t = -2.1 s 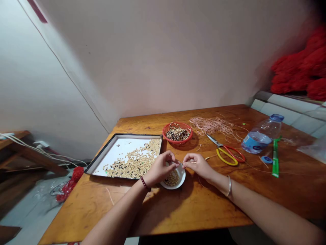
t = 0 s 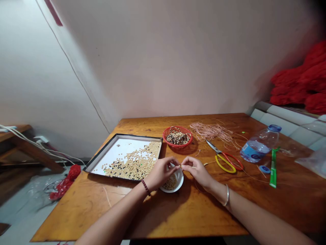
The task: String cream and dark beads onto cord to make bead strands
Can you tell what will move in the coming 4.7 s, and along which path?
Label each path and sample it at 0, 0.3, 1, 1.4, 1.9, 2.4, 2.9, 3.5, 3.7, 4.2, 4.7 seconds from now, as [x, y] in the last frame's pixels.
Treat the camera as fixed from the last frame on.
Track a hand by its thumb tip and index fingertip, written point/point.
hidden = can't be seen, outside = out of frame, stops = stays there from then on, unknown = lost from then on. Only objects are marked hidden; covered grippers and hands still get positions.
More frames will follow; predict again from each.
cord strung with cream beads: [187, 167] [184, 167] [176, 155] [174, 158] [176, 165] [175, 163] [175, 161] [175, 158] [175, 158] [181, 159] [182, 159]
left hand: [180, 168]/[180, 166] [179, 167]/[180, 169] [170, 156]/[169, 157] [168, 153]/[168, 156] [173, 157]/[173, 159] [178, 165]/[177, 167] [177, 164]/[178, 165] [178, 165]/[178, 165] [178, 166]/[179, 165] [177, 165]/[181, 164] [177, 164]/[177, 164]
right hand: [181, 165]/[183, 166] [183, 161]/[183, 166] [190, 153]/[187, 154] [180, 163]/[180, 163] [178, 167]/[178, 170] [178, 166]/[179, 171] [179, 166]/[179, 169] [179, 167]/[178, 170] [180, 166]/[179, 171] [188, 154]/[185, 151] [188, 154]/[188, 157]

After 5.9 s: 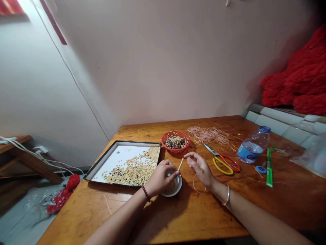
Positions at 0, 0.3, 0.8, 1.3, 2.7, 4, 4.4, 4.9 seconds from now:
left hand: [180, 172]/[179, 175] [185, 179]/[184, 182] [181, 173]/[181, 177] [179, 170]/[179, 173] [174, 166]/[175, 167] [173, 168]/[173, 169] stops
right hand: [187, 159]/[186, 160] [187, 163]/[192, 172] [183, 161]/[181, 169] [189, 155]/[188, 161] [191, 153]/[183, 156] [188, 158]/[184, 159] [190, 155]/[187, 159] [193, 152]/[191, 155]

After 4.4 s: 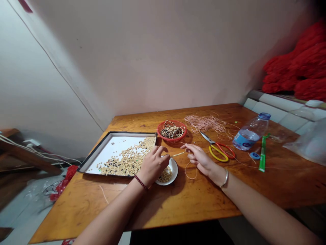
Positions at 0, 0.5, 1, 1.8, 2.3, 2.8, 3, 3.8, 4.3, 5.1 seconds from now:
cord strung with cream beads: [178, 154] [177, 153] [177, 153] [172, 149] [173, 150] [172, 151] [171, 149] [175, 153] [174, 152] [180, 157]
left hand: [167, 159]/[167, 159] [167, 158]/[167, 158] [167, 157]/[167, 157] [164, 150]/[165, 153] [164, 151]/[165, 154] [163, 152]/[164, 154] [161, 150]/[162, 153] [167, 154]/[167, 156] [164, 151]/[165, 155] [170, 156]/[170, 158]
right hand: [185, 145]/[182, 149] [188, 142]/[186, 145] [186, 143]/[185, 146] [180, 151]/[180, 150] [182, 152]/[182, 153] [182, 153]/[180, 154] [181, 151]/[181, 154] [183, 146]/[178, 153] [180, 149]/[180, 159] [180, 150]/[176, 152]

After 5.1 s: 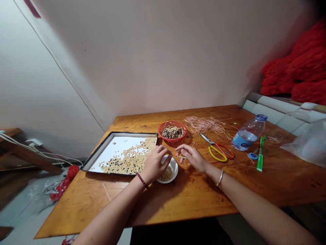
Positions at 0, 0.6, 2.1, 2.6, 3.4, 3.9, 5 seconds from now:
cord strung with cream beads: [180, 157] [182, 155] [185, 155] [187, 157] [187, 158] [186, 162] [186, 162]
left hand: [170, 155]/[171, 157] [165, 150]/[165, 154] [160, 146]/[161, 148] [154, 142]/[155, 145] [155, 142]/[156, 145] [168, 153]/[168, 155] [174, 159]/[171, 160]
right hand: [181, 150]/[176, 152] [179, 150]/[181, 155] [182, 147]/[180, 151] [184, 143]/[183, 152] [183, 145]/[181, 157] [184, 145]/[182, 151] [179, 151]/[180, 154]

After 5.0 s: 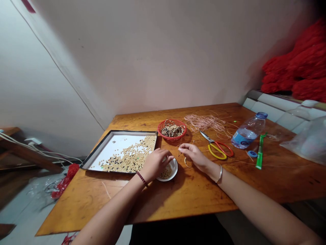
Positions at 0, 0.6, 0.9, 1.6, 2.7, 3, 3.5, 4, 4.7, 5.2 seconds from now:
left hand: [173, 157]/[171, 159] [170, 161]/[168, 162] [170, 163]/[168, 165] [173, 168]/[170, 170] [174, 170]/[171, 170] [173, 169]/[170, 170] [170, 164]/[169, 163] [170, 158]/[166, 159] [169, 157]/[166, 160] [166, 158]/[166, 159]

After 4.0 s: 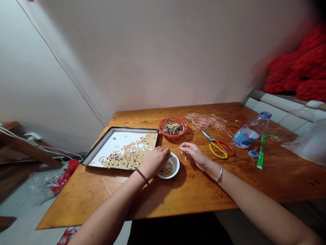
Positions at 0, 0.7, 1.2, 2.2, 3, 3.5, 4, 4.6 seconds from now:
left hand: [171, 156]/[167, 156] [170, 155]/[167, 157] [167, 155]/[167, 157] [172, 169]/[170, 167] [171, 165]/[171, 163] [168, 147]/[169, 147] [171, 150]/[172, 150] [173, 152]/[173, 151]

